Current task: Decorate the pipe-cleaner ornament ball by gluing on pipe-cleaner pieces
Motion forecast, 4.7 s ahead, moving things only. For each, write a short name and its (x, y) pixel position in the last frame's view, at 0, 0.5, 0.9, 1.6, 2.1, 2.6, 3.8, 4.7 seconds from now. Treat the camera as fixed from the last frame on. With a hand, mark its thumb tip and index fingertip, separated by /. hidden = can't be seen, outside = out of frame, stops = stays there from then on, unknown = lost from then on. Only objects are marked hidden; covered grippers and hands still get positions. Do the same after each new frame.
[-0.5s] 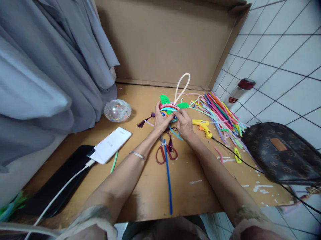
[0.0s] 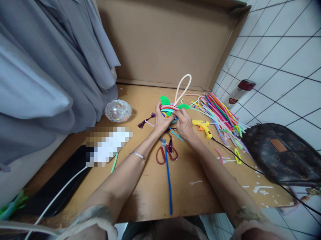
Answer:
right hand: (177, 117)/(170, 115) (180, 115)/(175, 114) (179, 116)/(173, 114) (178, 116)/(173, 115) (180, 114)/(174, 114) (178, 113)/(179, 112) (177, 113)/(181, 114) (177, 114)/(185, 112)

